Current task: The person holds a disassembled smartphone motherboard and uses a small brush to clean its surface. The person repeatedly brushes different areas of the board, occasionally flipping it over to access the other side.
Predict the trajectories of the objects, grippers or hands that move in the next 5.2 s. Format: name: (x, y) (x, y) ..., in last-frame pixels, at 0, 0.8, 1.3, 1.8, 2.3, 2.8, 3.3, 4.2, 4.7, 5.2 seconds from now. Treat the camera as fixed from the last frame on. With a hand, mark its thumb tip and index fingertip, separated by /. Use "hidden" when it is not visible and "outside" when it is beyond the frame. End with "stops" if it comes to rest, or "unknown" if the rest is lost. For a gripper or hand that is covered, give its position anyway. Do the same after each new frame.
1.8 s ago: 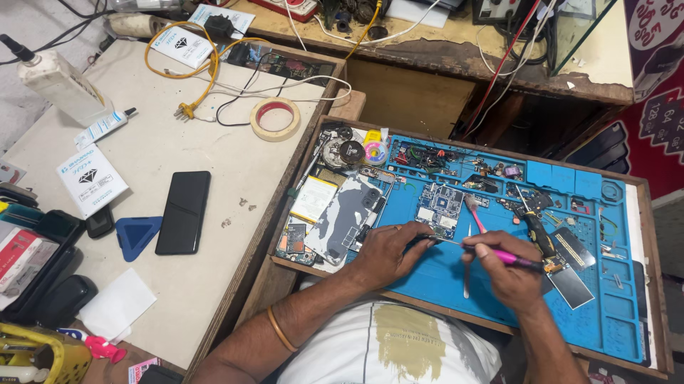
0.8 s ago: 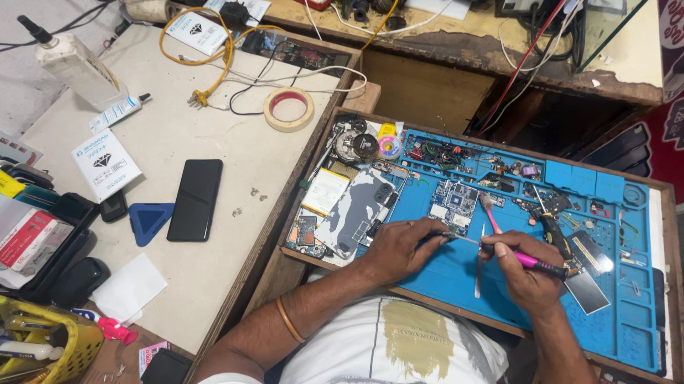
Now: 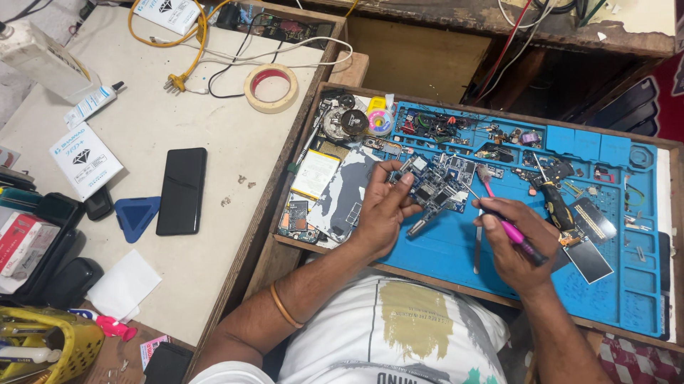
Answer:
blue circuit board with metal connector: (427, 186) (429, 190) (428, 192) (426, 192) (427, 196) (425, 199) (425, 185) (420, 192) (390, 180) (401, 186)
pink and black precision screwdriver: (511, 230) (512, 230) (517, 231) (518, 236) (511, 237) (519, 242) (467, 248) (475, 239) (497, 251) (459, 267)
left hand: (408, 177)/(405, 168) (406, 177)/(408, 171) (407, 178)/(408, 172) (408, 180)/(409, 174) (411, 184)/(410, 177) (412, 187)/(411, 181) (406, 182)/(402, 170) (437, 214)/(435, 188) (421, 193)/(417, 201) (429, 201)/(416, 190)
right hand: (486, 215)/(485, 200) (484, 216)/(482, 204) (489, 218)/(485, 209) (487, 222)/(483, 212) (481, 222)/(478, 215) (484, 225)/(480, 221) (444, 253)/(437, 241) (441, 240)/(437, 239) (461, 242)/(457, 232) (428, 254)/(430, 240)

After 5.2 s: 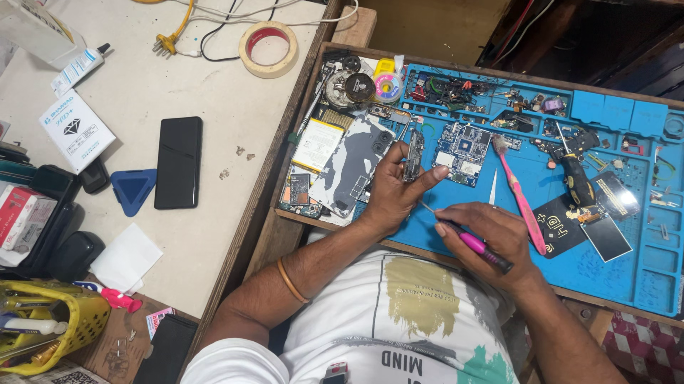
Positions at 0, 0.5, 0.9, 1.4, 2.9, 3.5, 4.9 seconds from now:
blue circuit board with metal connector: (413, 156) (413, 153) (408, 154) (402, 158) (448, 191) (453, 194) (436, 166)
pink and black precision screwdriver: (472, 242) (473, 246) (465, 249) (498, 248) (492, 268) (518, 263) (520, 210)
left hand: (442, 171)/(428, 159) (438, 172)/(428, 158) (437, 172)/(427, 161) (439, 170)/(430, 193) (458, 200)/(460, 167) (462, 204)/(468, 170) (458, 194)/(455, 200)
right hand: (440, 229)/(442, 213) (441, 229)/(444, 217) (434, 234)/(435, 224) (459, 231)/(458, 223) (463, 233)/(471, 226) (482, 228)/(485, 222) (491, 186)/(494, 174)

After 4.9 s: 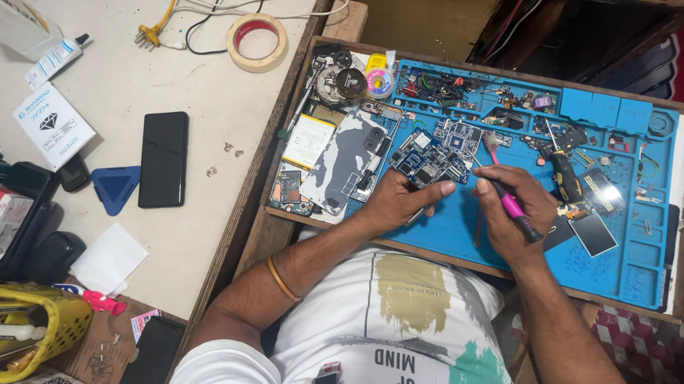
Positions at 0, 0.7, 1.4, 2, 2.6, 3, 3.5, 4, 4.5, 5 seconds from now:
blue circuit board with metal connector: (427, 162) (432, 169) (510, 132) (499, 139) (490, 145) (480, 152) (470, 149) (447, 136) (449, 145) (430, 161)
pink and black precision screwdriver: (511, 205) (501, 201) (559, 186) (552, 190) (551, 189) (546, 190) (538, 192) (498, 196) (495, 198) (501, 198)
left hand: (449, 190)/(447, 196) (453, 203)/(453, 199) (437, 170)/(452, 175) (445, 180)/(453, 187) (450, 197)/(456, 200) (456, 212)/(458, 214) (453, 207)/(457, 208) (450, 194)/(453, 197) (454, 204)/(455, 201) (445, 187)/(441, 176)
right hand: (482, 181)/(484, 170) (471, 184)/(465, 181) (537, 155)/(526, 157) (528, 161)/(520, 160) (527, 162)/(516, 161) (521, 163)/(507, 166) (517, 167)/(497, 169) (463, 190)/(458, 181) (460, 191)/(456, 188) (462, 198)/(454, 204)

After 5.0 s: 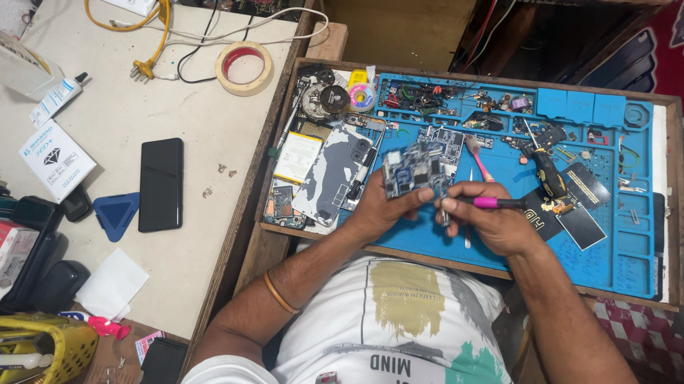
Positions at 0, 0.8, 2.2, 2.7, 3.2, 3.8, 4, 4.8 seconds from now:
blue circuit board with metal connector: (415, 171) (392, 179) (386, 171) (384, 175) (393, 175) (394, 181) (393, 181) (390, 176)
pink and black precision screwdriver: (485, 202) (480, 208) (483, 225) (481, 229) (515, 217) (479, 223) (484, 218) (478, 216)
left hand: (430, 194)/(426, 184) (428, 195)/(418, 148) (417, 176)/(412, 151) (416, 175)/(411, 150) (424, 188)/(432, 157) (426, 193)/(437, 161) (423, 191)/(432, 160) (421, 191)/(413, 142)
right hand: (448, 204)/(442, 210) (441, 212)/(434, 206) (445, 209)/(448, 197) (447, 210)/(450, 204) (463, 196)/(480, 191) (448, 210)/(450, 196) stops

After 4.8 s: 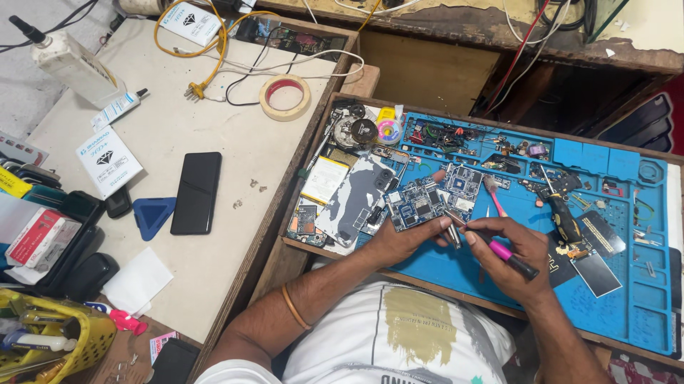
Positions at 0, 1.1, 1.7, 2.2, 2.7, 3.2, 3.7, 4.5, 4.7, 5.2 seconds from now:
blue circuit board with metal connector: (416, 204) (424, 209) (427, 212) (434, 213) (451, 214) (461, 208) (455, 209) (458, 198) stops
pink and black precision screwdriver: (500, 251) (507, 252) (503, 252) (520, 237) (511, 237) (524, 237) (518, 236) (523, 231) stops
left hand: (446, 220)/(440, 174) (451, 229)/(460, 198) (454, 234)/(467, 208) (457, 240)/(471, 227) (460, 249)/(466, 249) (461, 240)/(458, 238) (426, 194)/(438, 192) (421, 190)/(433, 199) (424, 191)/(437, 196) (428, 193)/(438, 173)
right hand: (470, 238)/(473, 225) (475, 235)/(477, 225) (472, 238)/(473, 227) (495, 221)/(490, 209) (481, 223)/(474, 218) (487, 220)/(483, 216) (483, 219)/(476, 221) (487, 214)/(484, 213) (489, 211)/(486, 212) (491, 209)/(487, 210)

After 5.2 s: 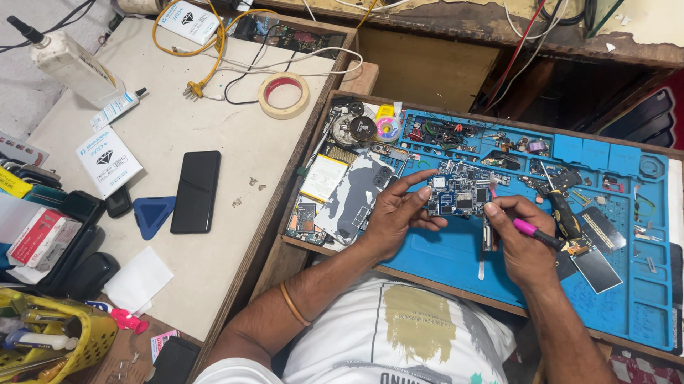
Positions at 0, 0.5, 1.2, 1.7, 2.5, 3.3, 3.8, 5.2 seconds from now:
left hand: (426, 191)/(436, 172) (430, 197)/(437, 174) (429, 194)/(442, 195) (425, 193)/(434, 198) (432, 204)/(440, 210) (423, 195)/(432, 207) (432, 202)/(433, 219) (423, 196)/(431, 205)

